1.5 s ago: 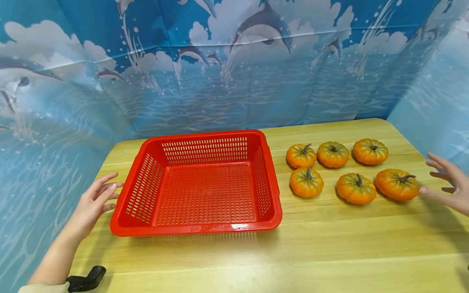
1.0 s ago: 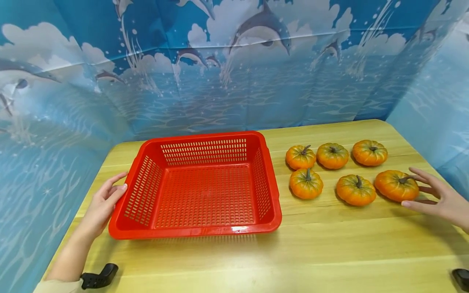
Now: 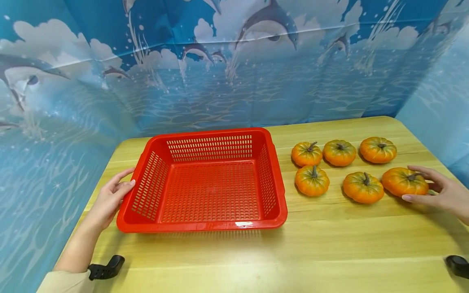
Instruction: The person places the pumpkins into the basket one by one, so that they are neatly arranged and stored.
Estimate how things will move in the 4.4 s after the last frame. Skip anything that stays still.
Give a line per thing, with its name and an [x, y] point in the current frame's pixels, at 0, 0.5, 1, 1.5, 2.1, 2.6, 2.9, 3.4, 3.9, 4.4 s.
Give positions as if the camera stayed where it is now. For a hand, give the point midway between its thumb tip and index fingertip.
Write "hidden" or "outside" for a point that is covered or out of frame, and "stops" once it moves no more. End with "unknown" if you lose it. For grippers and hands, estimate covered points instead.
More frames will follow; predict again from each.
small orange pumpkin: [405, 182] [409, 178] [406, 164] [387, 150] [343, 135] [307, 130] [290, 127] [268, 126] [246, 129] [225, 137]
right hand: [411, 177] [415, 172] [411, 157] [394, 144] [352, 132] [315, 127] [298, 124] [276, 123] [254, 126] [232, 134]

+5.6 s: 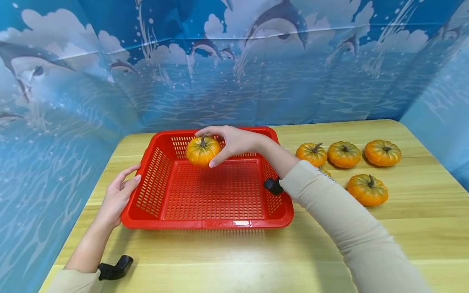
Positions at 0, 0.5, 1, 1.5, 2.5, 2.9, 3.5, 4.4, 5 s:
small orange pumpkin: [204, 151] [197, 165] [194, 169] [192, 173] [186, 168] stops
right hand: [209, 150] [203, 165] [199, 168] [197, 172] [191, 167] [191, 164] [202, 140] [261, 104] [319, 111]

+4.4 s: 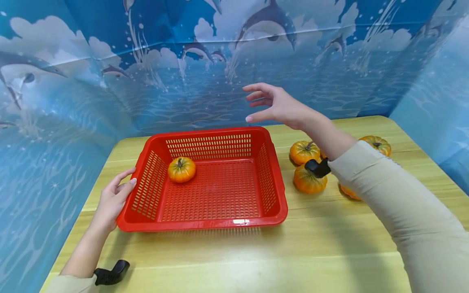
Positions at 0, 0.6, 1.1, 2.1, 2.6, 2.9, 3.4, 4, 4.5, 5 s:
small orange pumpkin: [355, 189] [355, 189] [355, 189] [355, 189] [355, 189] [355, 189] [359, 184] [355, 182] [353, 176] [351, 166]
right hand: [252, 104] [308, 110] [338, 124] [382, 160] [380, 175] [374, 179] [370, 180] [365, 180] [363, 173] [362, 163]

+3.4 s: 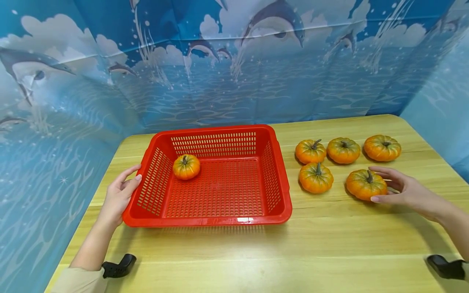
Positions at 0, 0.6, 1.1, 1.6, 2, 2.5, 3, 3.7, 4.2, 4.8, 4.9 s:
small orange pumpkin: [366, 185] [363, 183] [360, 177] [359, 167] [351, 155] [326, 141] [292, 134] [265, 124] [248, 120] [232, 122] [230, 124]
right hand: [378, 181] [373, 181] [372, 174] [370, 163] [361, 150] [337, 138] [303, 130] [276, 121] [258, 116] [242, 119] [239, 120]

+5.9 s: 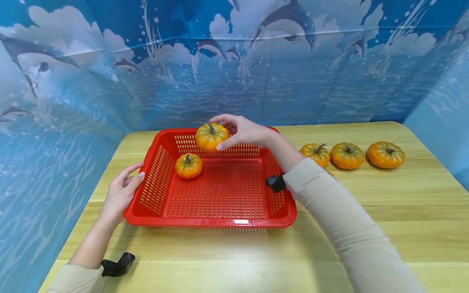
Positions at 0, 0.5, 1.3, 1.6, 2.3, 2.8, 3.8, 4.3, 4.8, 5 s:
small orange pumpkin: [213, 138] [209, 149] [217, 159] [217, 164] stops
right hand: [221, 134] [217, 145] [223, 157] [224, 162] [223, 161] [222, 155] [256, 119] [298, 134] [324, 149] [332, 155]

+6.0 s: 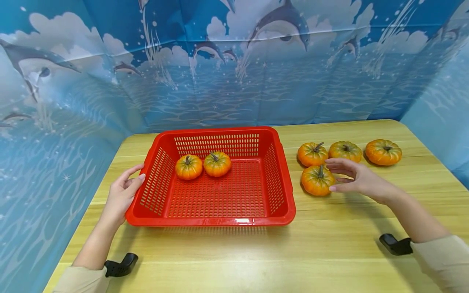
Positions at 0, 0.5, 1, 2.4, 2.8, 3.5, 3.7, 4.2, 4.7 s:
small orange pumpkin: [318, 181] [318, 181] [316, 181] [305, 151] [289, 136] [254, 129] [249, 128] [237, 128] [231, 140]
right hand: [335, 175] [329, 177] [327, 177] [315, 146] [298, 132] [264, 123] [259, 123] [246, 123] [239, 135]

